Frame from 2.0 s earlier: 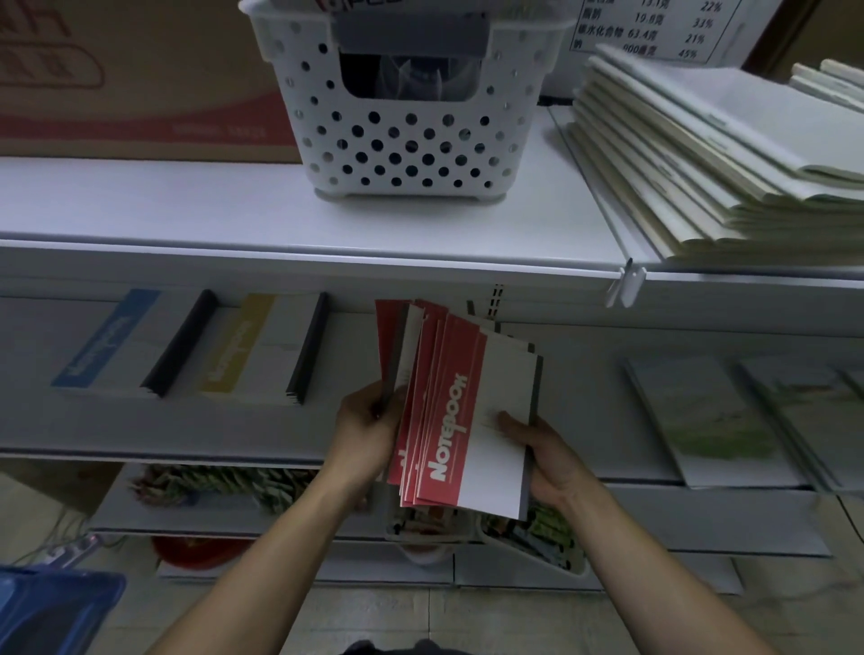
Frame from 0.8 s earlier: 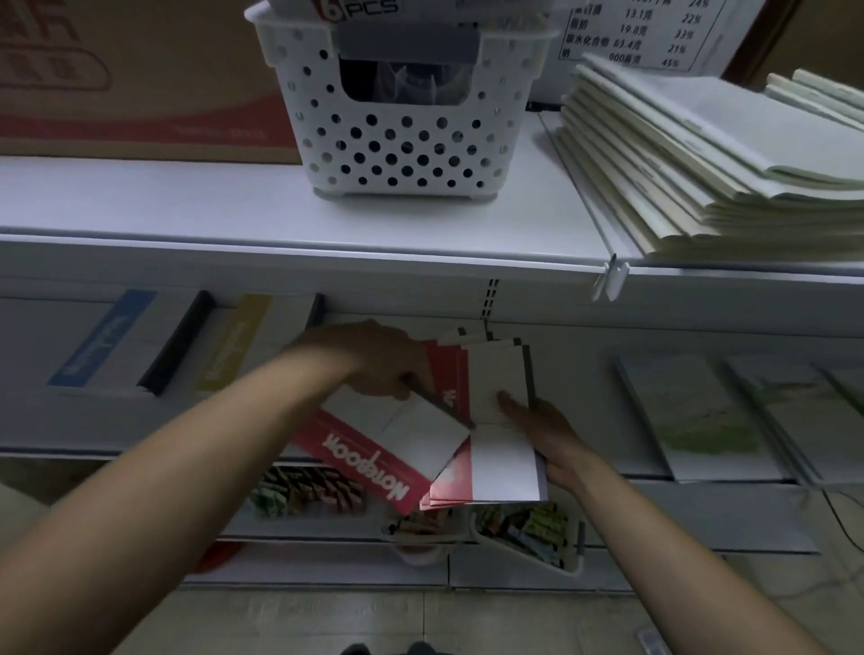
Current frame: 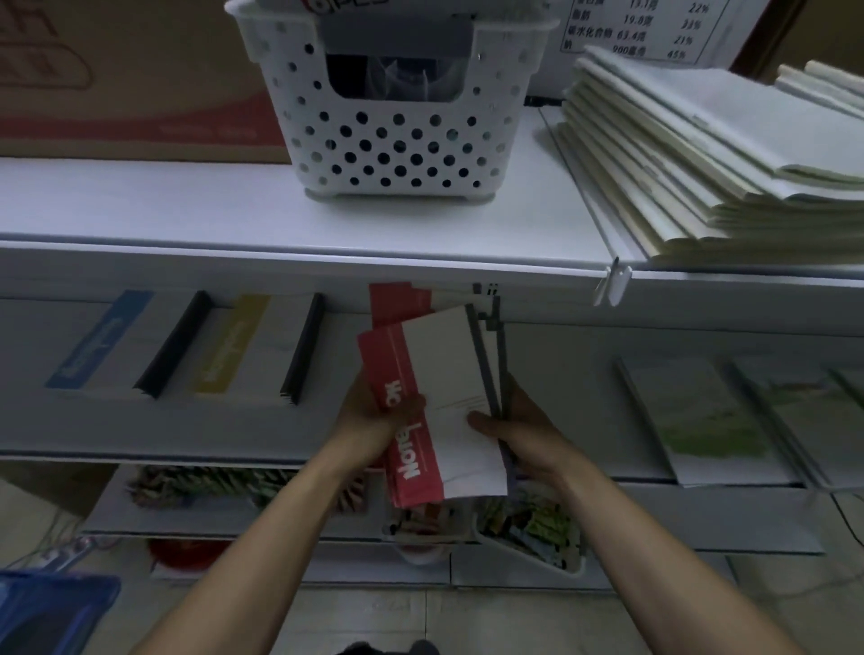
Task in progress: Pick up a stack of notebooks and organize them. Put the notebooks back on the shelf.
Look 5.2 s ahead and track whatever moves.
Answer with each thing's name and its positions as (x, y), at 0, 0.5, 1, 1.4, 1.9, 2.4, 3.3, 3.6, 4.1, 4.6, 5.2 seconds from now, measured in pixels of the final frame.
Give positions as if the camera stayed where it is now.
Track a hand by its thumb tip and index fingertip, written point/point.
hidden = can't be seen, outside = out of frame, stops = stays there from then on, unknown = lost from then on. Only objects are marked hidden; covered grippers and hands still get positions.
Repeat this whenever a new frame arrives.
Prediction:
stack of red and white notebooks: (443, 392) (434, 368) (430, 376) (430, 371) (412, 387) (407, 385) (405, 371) (407, 354) (408, 353) (407, 350) (400, 352)
stack of green hill notebooks: (702, 419) (702, 419) (702, 419) (702, 419) (702, 419) (702, 419) (702, 419) (702, 419) (702, 419) (702, 419) (680, 414)
left hand: (423, 401)/(408, 368) (419, 394)/(391, 354) (399, 387)/(388, 353) (394, 387)/(389, 357) (384, 388)/(381, 396) (380, 382)/(371, 391) (369, 432)/(379, 373) (374, 415)/(378, 354) (371, 417)/(374, 360) (420, 375)/(414, 329) (637, 412)/(629, 406)
right hand: (458, 416)/(472, 370) (465, 399)/(469, 354) (461, 396)/(462, 352) (456, 395)/(458, 347) (442, 392)/(439, 404) (438, 383)/(441, 387) (444, 430)/(438, 349) (435, 415)/(432, 332) (437, 414)/(445, 326) (511, 419)/(537, 376) (737, 430)/(761, 411)

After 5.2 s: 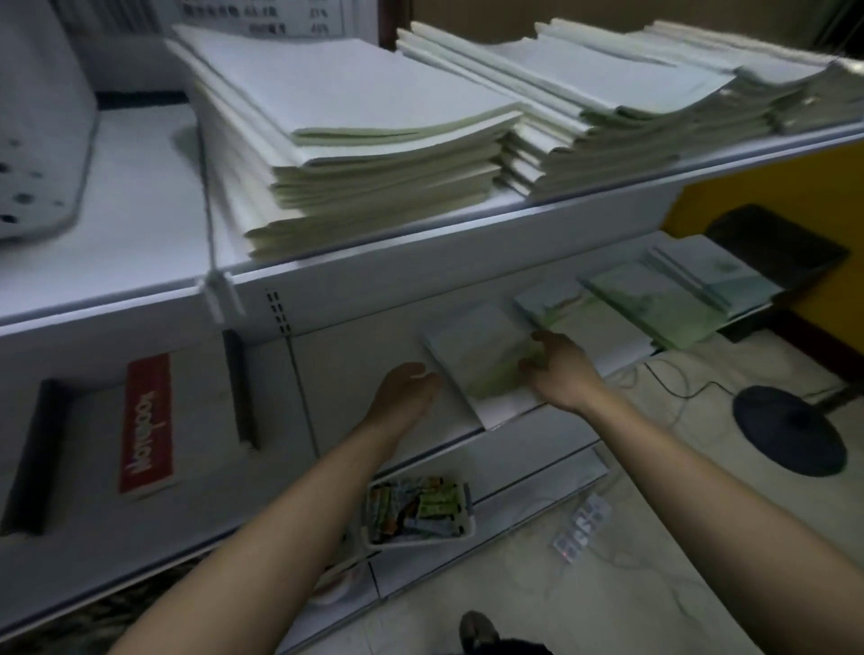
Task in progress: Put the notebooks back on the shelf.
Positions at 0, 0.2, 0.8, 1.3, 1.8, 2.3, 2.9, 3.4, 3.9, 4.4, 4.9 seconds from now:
stack of green hill notebooks: (486, 362) (493, 360) (469, 356) (464, 337) (464, 340) (455, 333) (448, 348) (449, 363) (455, 358) (439, 335) (433, 332)
left hand: (437, 379)/(434, 375) (472, 367)/(481, 366) (468, 359)/(446, 333) (448, 364)/(423, 324) (452, 361)/(428, 331) (448, 358)/(425, 329) (428, 353)/(415, 341) (430, 374)/(405, 379) (469, 418)/(425, 359) (440, 393)/(406, 344) (425, 392)/(402, 338)
right hand: (520, 361)/(536, 337) (525, 363)/(534, 354) (504, 362)/(509, 332) (493, 347)/(487, 313) (497, 349)/(487, 320) (488, 353)/(472, 324) (482, 348)/(472, 328) (483, 355)/(478, 348) (510, 402)/(478, 326) (484, 371)/(462, 319) (476, 373)/(457, 315)

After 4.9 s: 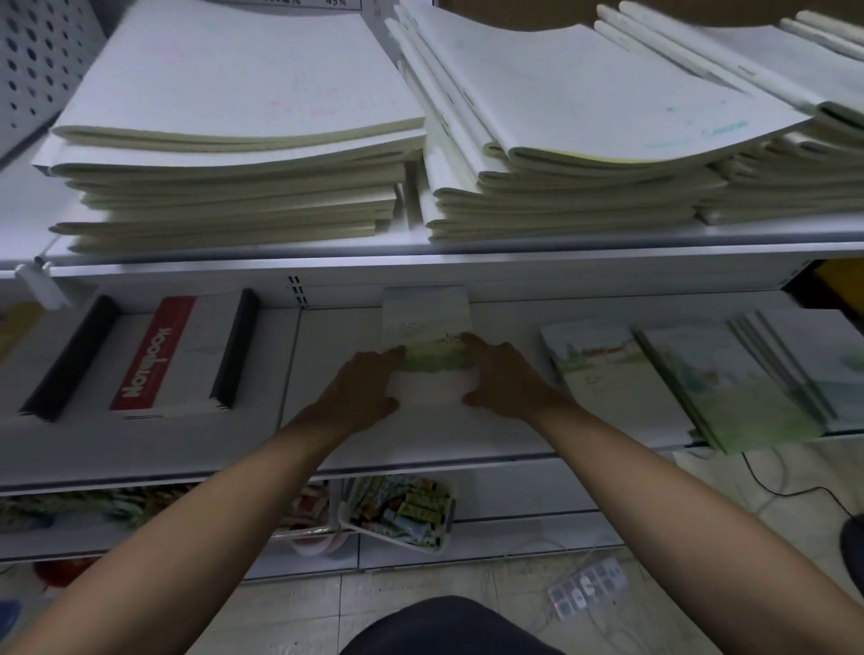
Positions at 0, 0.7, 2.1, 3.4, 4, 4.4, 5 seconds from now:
stack of red-roofed house notebooks: (616, 384) (616, 384) (605, 363) (563, 373) (563, 374) (561, 370) (544, 340)
left hand: (399, 404)/(396, 342) (467, 383)/(458, 337) (594, 410)/(556, 346) (544, 371)/(532, 378) (561, 375)/(508, 338) (551, 434)/(537, 372) (531, 399)/(518, 343)
right hand: (460, 401)/(463, 333) (552, 375)/(569, 345) (635, 403)/(633, 368) (608, 372)/(602, 353) (601, 381)/(618, 341) (622, 421)/(598, 355) (595, 396)/(585, 339)

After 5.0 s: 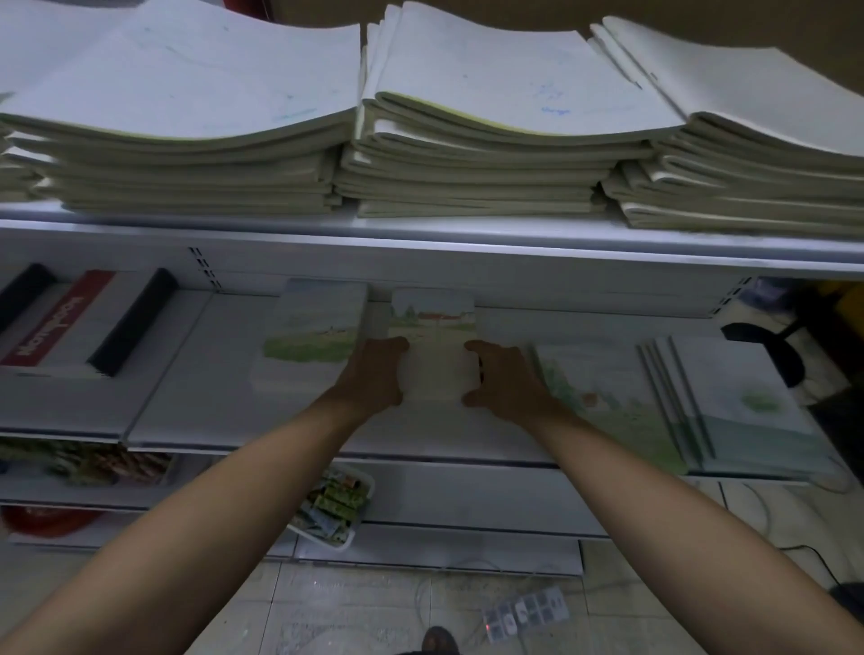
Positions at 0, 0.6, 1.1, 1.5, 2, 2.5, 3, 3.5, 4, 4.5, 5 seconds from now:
stack of green meadow notebooks: (607, 402) (607, 402) (607, 402) (604, 416) (616, 414) (596, 383) (608, 381) (586, 361) (572, 369) (578, 372) (569, 353)
left hand: (398, 400)/(401, 344) (394, 397)/(402, 340) (443, 398)/(443, 352) (571, 416)/(543, 386) (588, 410)/(583, 409) (559, 391)/(533, 358) (565, 396)/(580, 368) (557, 366)/(550, 363) (541, 362)/(529, 364) (557, 442)/(541, 374) (538, 413)/(531, 366)
right hand: (464, 405)/(471, 346) (464, 405)/(472, 344) (537, 416)/(554, 367) (637, 418)/(652, 388) (640, 434)/(647, 381) (627, 406)/(633, 367) (631, 403)/(641, 364) (629, 379)/(626, 354) (604, 373)/(608, 377) (618, 443)/(620, 358) (608, 409)/(602, 351)

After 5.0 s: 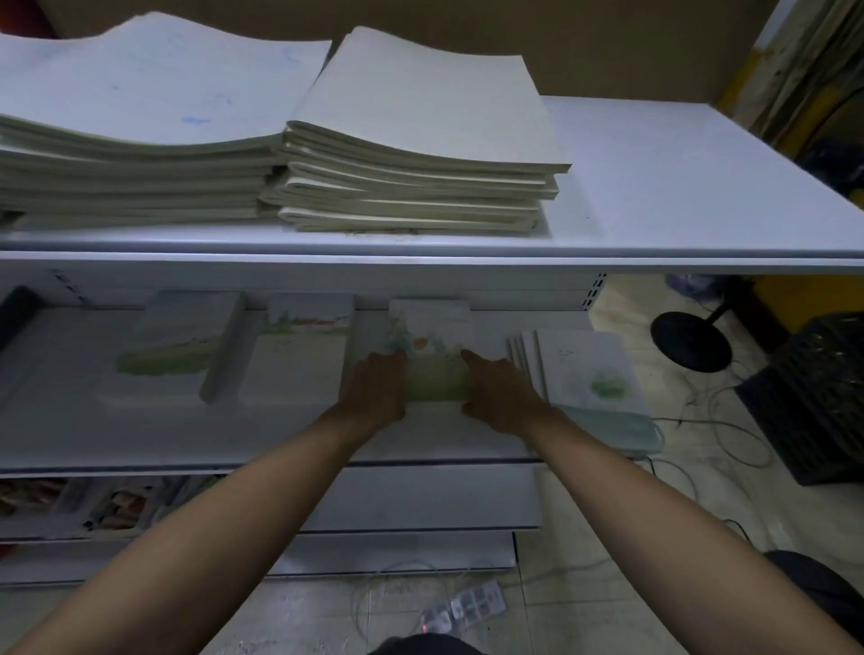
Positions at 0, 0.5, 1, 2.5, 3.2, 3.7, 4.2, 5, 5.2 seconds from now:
stack of teal lake notebooks: (591, 389) (591, 389) (591, 389) (601, 369) (570, 371) (567, 380) (569, 375) (558, 348) (562, 349)
left hand: (397, 412)/(396, 366) (394, 406)/(396, 361) (504, 388)/(499, 361) (580, 411)/(571, 365) (544, 369)/(527, 373) (545, 376)/(510, 367) (538, 433)/(528, 381) (537, 408)/(521, 364) (540, 409)/(524, 363)
right hand: (464, 404)/(461, 347) (461, 404)/(464, 333) (583, 381)/(596, 350) (622, 400)/(613, 356) (591, 381)/(592, 373) (587, 383)/(601, 378) (610, 441)/(601, 369) (592, 403)/(589, 353) (593, 407)/(592, 352)

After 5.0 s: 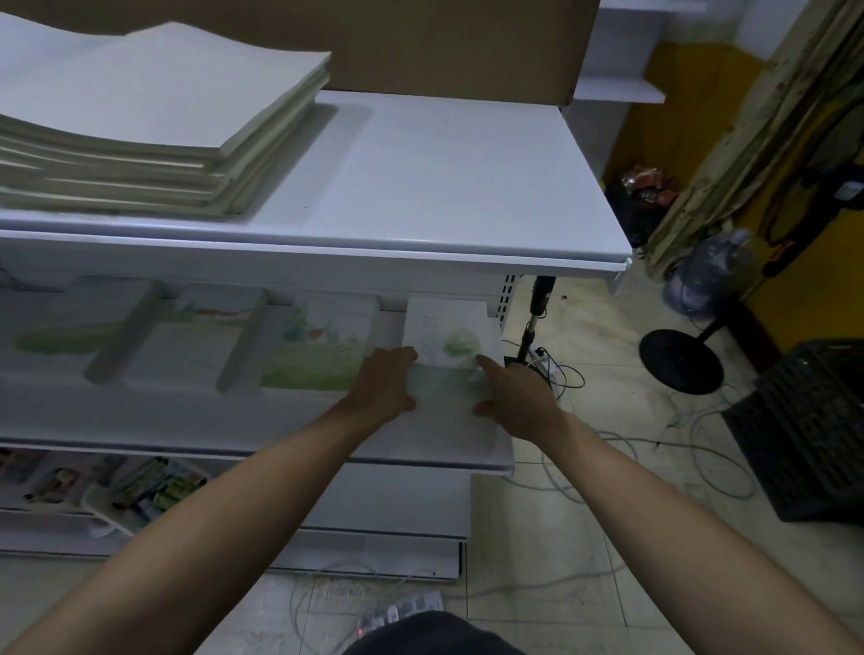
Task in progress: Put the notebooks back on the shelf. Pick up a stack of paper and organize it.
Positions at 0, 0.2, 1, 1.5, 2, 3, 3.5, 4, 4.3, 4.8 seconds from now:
stack of cream paper booklets: (162, 115) (162, 115) (162, 115) (162, 115) (172, 110) outside outside outside outside (249, 0)
left hand: (414, 410)/(409, 365) (415, 412)/(410, 364) (138, 354)/(166, 345) outside outside/(4, 121) outside outside outside outside outside
right hand: (473, 409)/(480, 358) (472, 413)/(482, 358) (268, 354)/(287, 277) (170, 69)/(264, 78) (187, 56)/(286, 104) outside (327, 43)/outside outside outside outside

